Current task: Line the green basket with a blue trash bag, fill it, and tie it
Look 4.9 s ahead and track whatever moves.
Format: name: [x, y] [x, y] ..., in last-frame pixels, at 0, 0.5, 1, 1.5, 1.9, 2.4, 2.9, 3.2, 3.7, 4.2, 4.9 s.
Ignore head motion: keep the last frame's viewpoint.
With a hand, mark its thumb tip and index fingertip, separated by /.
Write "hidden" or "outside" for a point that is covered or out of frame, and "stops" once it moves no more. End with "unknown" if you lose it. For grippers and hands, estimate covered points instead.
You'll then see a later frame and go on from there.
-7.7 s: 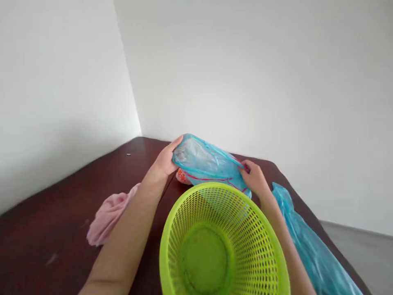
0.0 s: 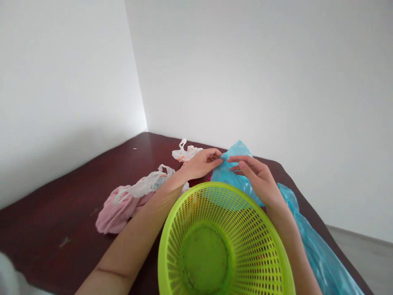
blue drawstring trash bag: [232, 168] [218, 164] [221, 163] [215, 166] [211, 163] [226, 160] [230, 153] [230, 153] [239, 155] [234, 160] hidden
left hand: [228, 162]/[223, 161] [207, 156]/[212, 147] [214, 163]/[219, 160] [217, 147]/[215, 163] [197, 132]/[200, 143] [184, 128]/[184, 135] [188, 130]/[187, 117] [205, 142]/[199, 130] [189, 127]/[185, 125] [235, 124]/[223, 118] unknown
right hand: [238, 160]/[231, 160] [226, 173]/[231, 171] [222, 175]/[225, 157] [222, 175]/[221, 163] [232, 169]/[236, 177] [274, 149]/[271, 156] [304, 153]/[314, 147] [255, 153]/[256, 153] [292, 147]/[284, 149] [253, 133]/[240, 143] unknown

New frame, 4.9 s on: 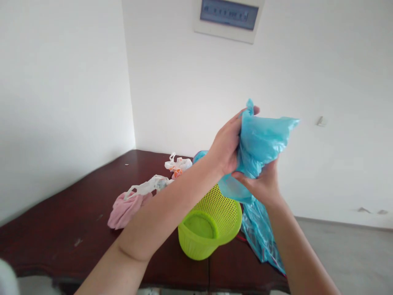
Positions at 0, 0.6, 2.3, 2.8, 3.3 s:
blue drawstring trash bag: [255, 149] [248, 151] [266, 230] [262, 231] hidden
left hand: [252, 109]/[262, 113] [208, 98]/[211, 105] [158, 207]/[159, 205] stops
right hand: [228, 174]/[258, 137] [267, 214]/[269, 211] [270, 217]/[265, 209] [249, 205]/[247, 201] unknown

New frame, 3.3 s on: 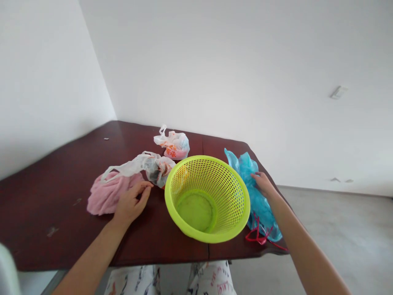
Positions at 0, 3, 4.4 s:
blue drawstring trash bag: hidden [299, 176] [231, 180]
white plastic bag with orange and dark contents: [155, 169] [168, 161] [133, 169]
left hand: [150, 188]/[151, 187] [175, 161]/[168, 154] [218, 198]/[196, 203]

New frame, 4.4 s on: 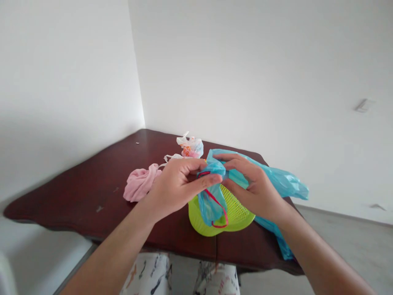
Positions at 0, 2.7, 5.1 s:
blue drawstring trash bag: [236, 174] [227, 185] [214, 200]
left hand: [226, 182]/[210, 188] [191, 138]/[197, 147] [180, 183]/[178, 173]
right hand: [220, 181]/[217, 176] [266, 167]/[264, 167] [260, 212]/[261, 200]

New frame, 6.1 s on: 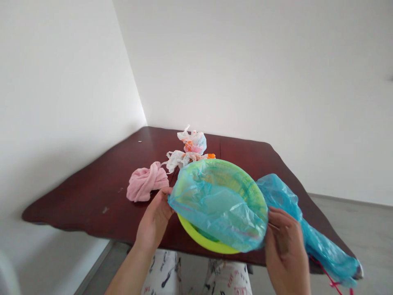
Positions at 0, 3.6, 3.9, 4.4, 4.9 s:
blue drawstring trash bag: [218, 209] [220, 207] [219, 200] stops
white plastic bag with pink and blue contents: [194, 142] [194, 142] [194, 142] [198, 141] [199, 118]
right hand: [260, 230]/[265, 217] [236, 156]/[236, 158] [287, 161]/[279, 161] [255, 174]/[250, 178] [254, 172]/[248, 178]

